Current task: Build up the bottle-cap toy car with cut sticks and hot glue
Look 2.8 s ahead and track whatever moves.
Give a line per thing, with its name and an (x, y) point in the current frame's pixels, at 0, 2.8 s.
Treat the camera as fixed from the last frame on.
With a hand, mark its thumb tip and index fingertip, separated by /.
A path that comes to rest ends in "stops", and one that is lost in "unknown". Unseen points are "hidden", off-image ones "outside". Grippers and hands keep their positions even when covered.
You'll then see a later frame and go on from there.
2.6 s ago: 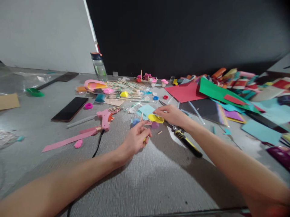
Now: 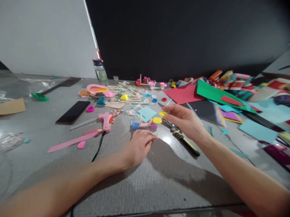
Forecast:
left hand: (151, 141)/(158, 140) (135, 139)/(157, 127)
right hand: (164, 116)/(162, 112) (122, 176)/(129, 113)

